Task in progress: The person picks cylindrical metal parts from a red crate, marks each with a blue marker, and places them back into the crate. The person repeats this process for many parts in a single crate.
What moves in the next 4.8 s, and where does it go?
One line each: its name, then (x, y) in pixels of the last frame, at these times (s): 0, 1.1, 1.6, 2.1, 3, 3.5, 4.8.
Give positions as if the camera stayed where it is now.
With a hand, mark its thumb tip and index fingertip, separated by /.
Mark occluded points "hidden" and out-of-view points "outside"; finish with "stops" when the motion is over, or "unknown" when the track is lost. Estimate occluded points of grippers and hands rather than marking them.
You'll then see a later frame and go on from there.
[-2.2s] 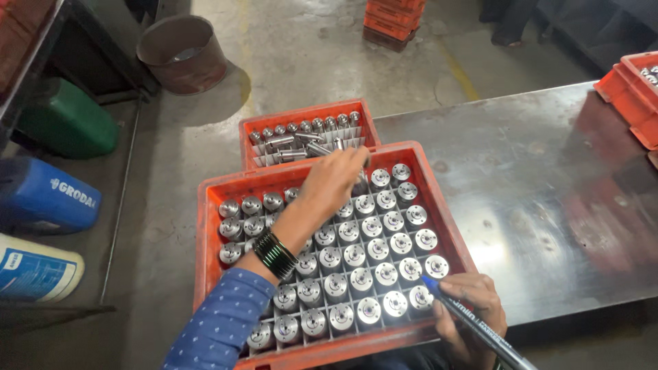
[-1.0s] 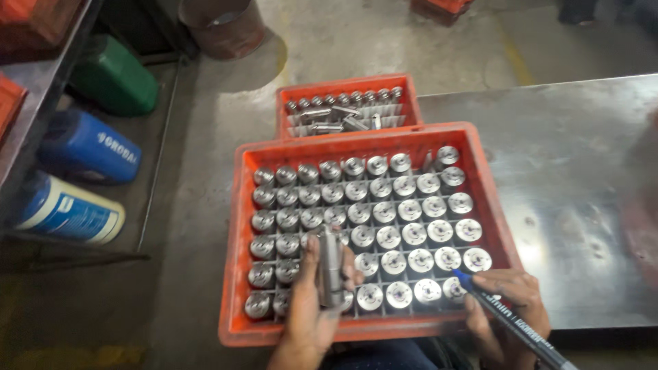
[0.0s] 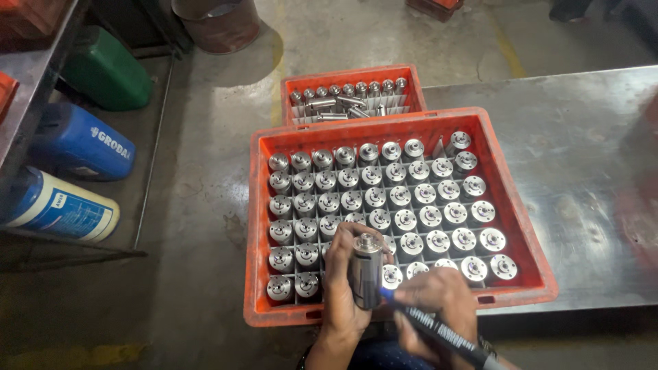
blue permanent marker: (442, 331) (550, 314) (521, 304) (512, 301) (525, 296) (443, 320) (556, 314)
cylindrical metal part: (366, 271) (435, 147) hidden hidden (436, 146) stops
cylindrical metal part: (460, 140) (460, 140) (460, 140) (458, 143) (380, 244) (381, 267) (438, 141)
left hand: (343, 239)/(366, 236) (429, 149)/(448, 125) (418, 143)/(443, 126) (443, 150)/(465, 127) (351, 220)/(380, 215) (372, 248)/(380, 235) (441, 159)/(424, 126)
right hand: (397, 305)/(404, 294) (483, 271)/(501, 256) (476, 278)/(494, 262) (475, 278)/(493, 267) (484, 282)/(496, 264) (409, 301)/(421, 287) (491, 275)/(520, 261)

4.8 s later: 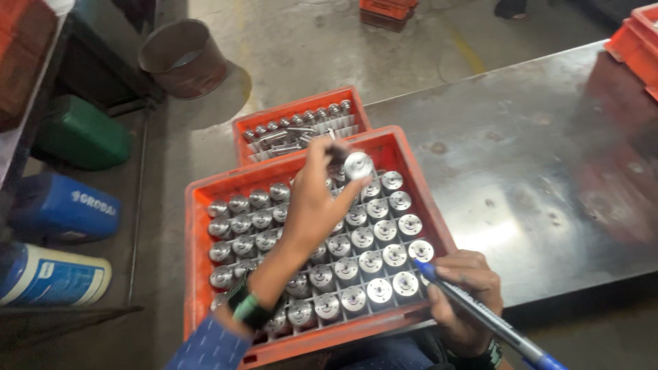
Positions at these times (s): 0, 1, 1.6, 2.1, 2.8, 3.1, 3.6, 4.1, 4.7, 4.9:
blue permanent marker: (488, 317) (500, 315) (447, 326) (381, 356) (393, 353) (495, 308) (495, 310) (483, 303) (479, 302) (475, 314)
cylindrical metal part: (356, 166) (389, 159) stops
cylindrical metal part: (392, 181) (355, 159) (309, 292) (315, 300) (317, 298) (349, 248) (398, 173) (397, 180) stops
cylindrical metal part: (370, 189) (370, 189) (370, 189) (370, 189) (370, 189) (370, 189) (375, 188) (378, 187) (300, 273) (318, 289)
left hand: (365, 182)/(341, 154) (358, 203)/(318, 172) (283, 266)/(307, 257) (298, 274)/(317, 260) (289, 265)/(313, 259) (367, 261)/(341, 227) (400, 183)/(396, 155) (386, 190)/(389, 166) (270, 245)/(304, 230) (297, 268)/(313, 253)
right hand: (430, 286)/(449, 270) (451, 296)/(470, 278) (398, 308)/(402, 288) (348, 331)/(350, 316) (356, 332)/(358, 315) (447, 279)/(465, 265) (447, 283)/(468, 268) (439, 281)/(459, 268) (437, 279)/(455, 265) (424, 290)/(434, 270)

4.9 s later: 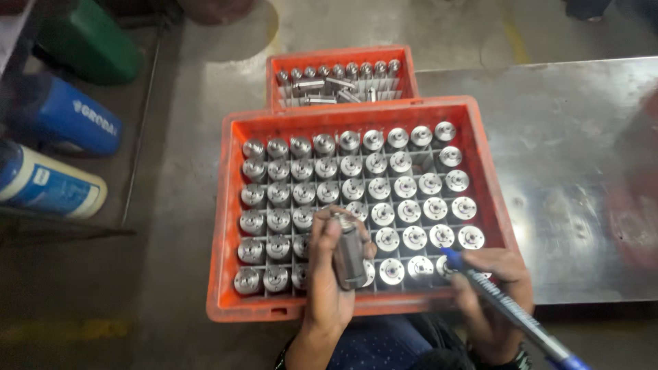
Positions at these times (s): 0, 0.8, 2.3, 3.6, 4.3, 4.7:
blue permanent marker: (512, 310) (415, 334) (524, 316) (407, 316) (426, 320) (494, 307)
cylindrical metal part: (349, 253) (353, 266) (424, 159) stops
cylindrical metal part: (400, 161) (400, 161) (398, 163) (336, 264) (345, 263) (400, 156)
left hand: (333, 227)/(347, 214) (344, 232)/(356, 224) (390, 162)/(410, 139) (313, 224)/(347, 225) (353, 236)/(348, 219) (412, 166)/(410, 133)
right hand: (456, 275)/(477, 258) (386, 306)/(392, 294) (465, 277)/(488, 264) (370, 292)/(381, 281) (392, 299)/(401, 284) (446, 268)/(467, 258)

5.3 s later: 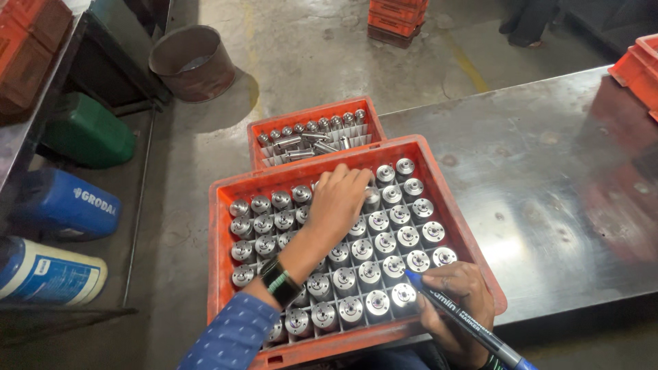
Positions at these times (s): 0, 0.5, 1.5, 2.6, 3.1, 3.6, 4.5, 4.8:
blue permanent marker: (469, 321) (470, 319) (467, 308) (402, 349) (458, 321) (445, 320) stops
cylindrical metal part: (347, 202) (348, 200) (315, 289) (327, 310) (329, 218) (350, 203) stops
cylindrical metal part: (325, 211) (325, 211) (325, 211) (325, 211) hidden hidden (321, 192) (290, 247)
left hand: (374, 198)/(369, 177) (362, 210)/(356, 183) (285, 261)/(320, 252) (295, 270)/(321, 269) (341, 235)/(319, 206) (356, 209)/(366, 190) (324, 192)/(310, 168) (262, 235)/(269, 217)
right hand: (420, 294)/(436, 278) (421, 292)/(434, 277) (420, 285)/(431, 264) (358, 329)/(358, 318) (408, 300)/(415, 283) (408, 304)/(414, 285) stops

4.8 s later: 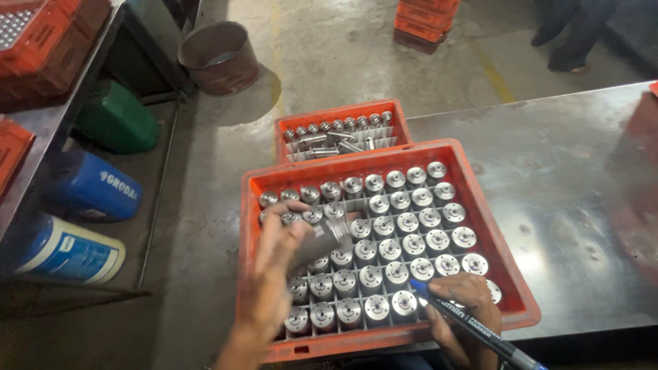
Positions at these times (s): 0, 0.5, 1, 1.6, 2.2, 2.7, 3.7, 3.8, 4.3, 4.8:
blue permanent marker: (475, 327) (485, 329) (414, 344) (431, 354) (486, 339) (472, 336) (463, 318) (461, 324) (399, 368) (422, 353)
cylindrical metal part: (321, 241) (349, 286) (346, 298) (350, 299) (356, 209) (363, 206) stops
cylindrical metal part: (333, 212) (333, 212) (333, 212) (333, 212) (333, 212) (334, 211) (342, 300) (338, 304) (351, 313) (348, 309)
left hand: (297, 226)/(301, 209) (318, 260)/(358, 255) (329, 275)/(346, 263) (323, 266)/(343, 260) (370, 223)/(345, 193) (346, 217)/(336, 183) (301, 273)/(336, 265) (307, 275)/(331, 267) (318, 275)/(342, 268) (307, 269)/(328, 267)
right hand: (430, 305)/(441, 286) (434, 304)/(442, 284) (374, 318)/(380, 306) (385, 330)/(391, 316) (429, 307)/(439, 287) (426, 309)/(437, 291) (432, 304)/(437, 286) (422, 309)/(430, 289) (377, 351)/(374, 330) (375, 325)/(379, 310)

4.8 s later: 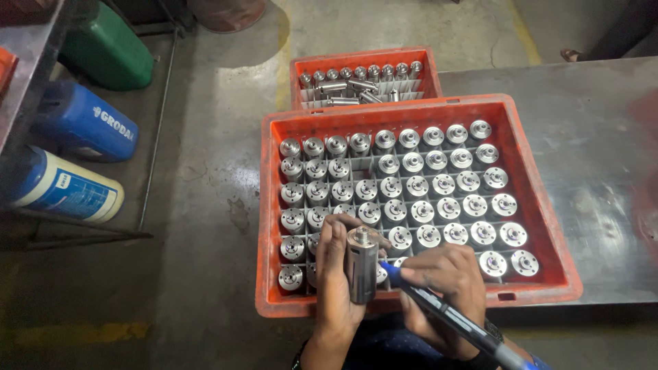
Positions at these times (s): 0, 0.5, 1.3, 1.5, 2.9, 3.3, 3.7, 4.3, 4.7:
blue permanent marker: (456, 321) (529, 306) (495, 298) (528, 294) (497, 311) (446, 320) (456, 321) (510, 301) (505, 300)
cylindrical metal part: (362, 267) (367, 177) (352, 156) (364, 166) stops
cylindrical metal part: (339, 168) hidden hidden hidden (361, 254) (362, 263) (364, 264) (351, 253) (371, 239)
left hand: (333, 226)/(354, 225) (386, 193)/(360, 161) (374, 167)/(367, 142) (394, 175)/(391, 145) (339, 222)/(368, 217) (342, 225)/(367, 220) (339, 226)/(365, 220) (326, 218)/(359, 212) (356, 220)/(367, 208)
right hand: (404, 288)/(414, 274) (460, 273)/(476, 254) (455, 278)/(468, 256) (482, 275)/(494, 253) (431, 284)/(442, 261) (402, 295)/(406, 278) (404, 296)/(405, 278) (446, 274)/(457, 255) (447, 272)/(461, 253)

